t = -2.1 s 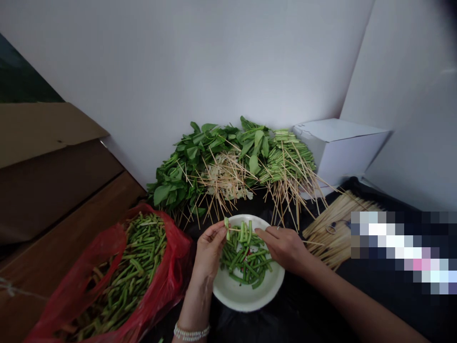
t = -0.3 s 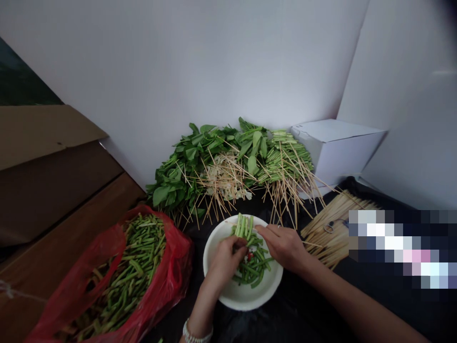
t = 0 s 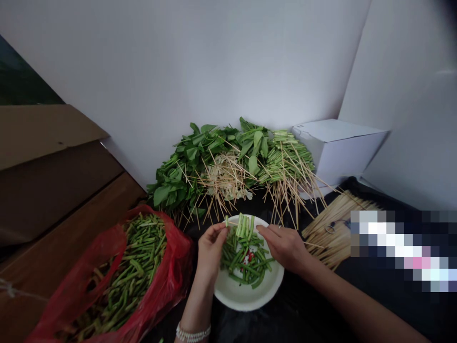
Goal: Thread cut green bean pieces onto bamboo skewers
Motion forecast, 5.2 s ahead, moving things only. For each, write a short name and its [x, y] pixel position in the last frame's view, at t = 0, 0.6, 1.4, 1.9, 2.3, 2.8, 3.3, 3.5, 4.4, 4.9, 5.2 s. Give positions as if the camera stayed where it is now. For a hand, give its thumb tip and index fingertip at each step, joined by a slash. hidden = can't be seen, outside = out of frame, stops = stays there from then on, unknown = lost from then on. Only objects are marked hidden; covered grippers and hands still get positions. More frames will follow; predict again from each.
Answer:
cut green bean piece: [226, 224] [224, 223] [228, 229] [236, 229] [237, 226] [239, 219] [236, 228] stops
cut green bean piece: hidden hidden hidden hidden hidden [233, 228] [226, 222] stops
left hand: [230, 230]/[227, 227] [226, 229]/[223, 226] [231, 233]/[227, 230] [241, 239]/[238, 235] [238, 261]/[237, 259] [235, 233]/[237, 231] [228, 229]/[229, 224] stops

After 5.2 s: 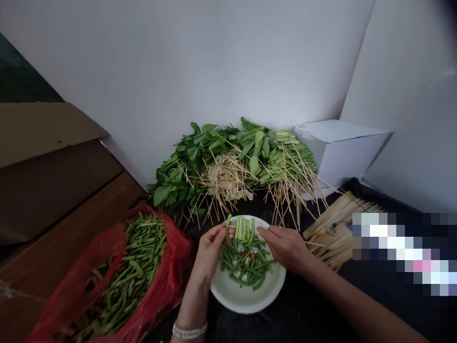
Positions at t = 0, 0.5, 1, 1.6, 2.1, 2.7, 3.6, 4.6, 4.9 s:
cut green bean piece: [241, 229] [241, 230] [240, 232] [245, 220] [245, 222] [244, 223] [240, 229] stops
cut green bean piece: [237, 229] [237, 230] [237, 231] [242, 219] [242, 221] [241, 222] [237, 229] stops
cut green bean piece: [228, 226] [230, 227] [233, 230] [239, 219] [239, 220] [238, 222] [234, 229] stops
left hand: [228, 229]/[230, 224] [230, 230]/[230, 226] [235, 235]/[236, 236] [247, 251]/[254, 242] [244, 246]/[245, 245] [230, 230]/[227, 223] [227, 229]/[227, 228] [230, 233]/[230, 232] [231, 232]/[230, 231]

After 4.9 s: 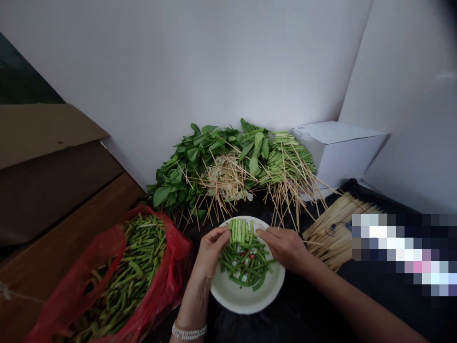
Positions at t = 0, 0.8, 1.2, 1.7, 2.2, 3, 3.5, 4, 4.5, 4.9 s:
bamboo skewer with a row of green beans: [247, 232] [235, 221] [283, 157] [298, 127] [288, 145] hidden hidden hidden hidden hidden
thin bamboo skewer: hidden hidden hidden hidden hidden hidden hidden hidden [316, 233] [337, 236]
cut green bean piece: [240, 231] [225, 221] hidden hidden hidden hidden hidden hidden hidden hidden
cut green bean piece: [236, 231] [221, 221] hidden hidden hidden hidden hidden hidden hidden hidden
cut green bean piece: [233, 231] [218, 221] hidden hidden hidden hidden hidden hidden hidden hidden
cut green bean piece: [230, 230] [214, 221] hidden hidden hidden hidden hidden hidden hidden hidden
left hand: [231, 233]/[230, 232] [219, 231]/[219, 227] [215, 230]/[215, 226] [218, 234]/[219, 229] stops
right hand: [265, 237]/[256, 234] [282, 221]/[271, 214] [307, 199]/[299, 191] [311, 164]/[304, 161] [298, 158]/[293, 158] [326, 227]/[320, 229] [319, 228]/[318, 232] [318, 228]/[320, 232] [316, 239]/[310, 241] [319, 238]/[308, 231]

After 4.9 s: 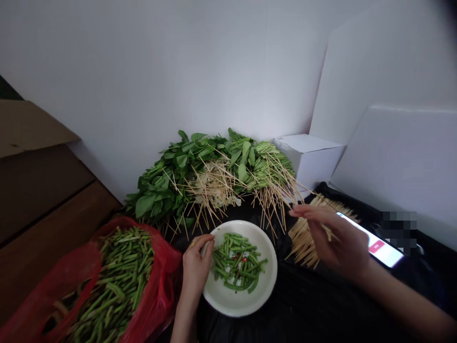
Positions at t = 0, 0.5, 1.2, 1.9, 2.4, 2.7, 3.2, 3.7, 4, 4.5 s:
thin bamboo skewer: [321, 226] [264, 241] [258, 239] [284, 223] [278, 225] [278, 225] [279, 227] stops
white bowl of cut green beans: [239, 268] [239, 268] [240, 268] [235, 254] [235, 255] [234, 258] stops
cut green bean piece: hidden hidden hidden hidden hidden hidden [225, 247] [251, 303] hidden hidden
left hand: [212, 241]/[215, 238] [213, 242]/[216, 238] [204, 255]/[215, 238] [201, 248]/[210, 237] [229, 269]/[224, 267] [226, 283]/[224, 273] [220, 252]/[222, 249] [237, 289]/[239, 284] [234, 263]/[244, 256] [236, 260]/[240, 256]
right hand: [307, 230]/[300, 224] [263, 216]/[257, 224] [236, 244]/[228, 247] [244, 224]/[241, 221] [246, 233]/[243, 233] [247, 233]/[242, 234] [247, 232]/[241, 230] [248, 230]/[239, 222] stops

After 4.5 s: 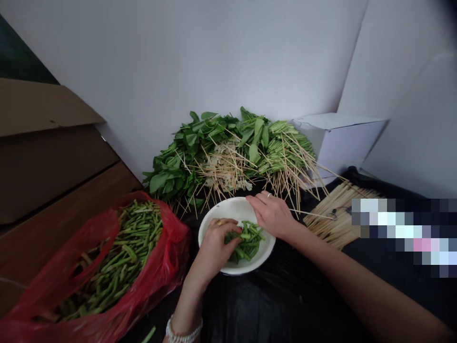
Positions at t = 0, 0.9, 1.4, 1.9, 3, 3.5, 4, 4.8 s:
thin bamboo skewer: [290, 211] [278, 215] [277, 215] [276, 215] [269, 220] [268, 214] stops
cut green bean piece: [243, 235] [220, 214] [220, 213] [221, 211] [217, 211] [239, 208] [238, 210] [241, 204]
left hand: [240, 238]/[244, 234] [221, 216]/[222, 210] [222, 217]/[220, 210] [222, 217]/[218, 210] [220, 217]/[217, 213] [237, 228]/[240, 223] [239, 246]/[251, 242] [221, 214]/[221, 213]
right hand: [256, 206]/[247, 199] [249, 218]/[236, 210] [250, 217]/[237, 210] [249, 217]/[237, 210] [249, 219]/[239, 215] [250, 214]/[242, 210] [250, 215]/[242, 211] [253, 210]/[243, 207]

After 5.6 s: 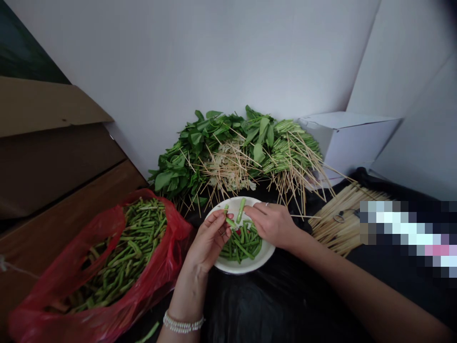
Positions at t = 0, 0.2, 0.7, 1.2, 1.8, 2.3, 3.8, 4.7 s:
cut green bean piece: [231, 223] [227, 222] [227, 212] [234, 213] [237, 219] [236, 216] [218, 209] [219, 209]
left hand: [226, 216]/[226, 212] [224, 215]/[221, 203] [228, 219]/[224, 204] [229, 216]/[230, 213] [241, 224]/[235, 218] [241, 222]/[239, 215] [221, 212]/[221, 207] [222, 213]/[217, 207]

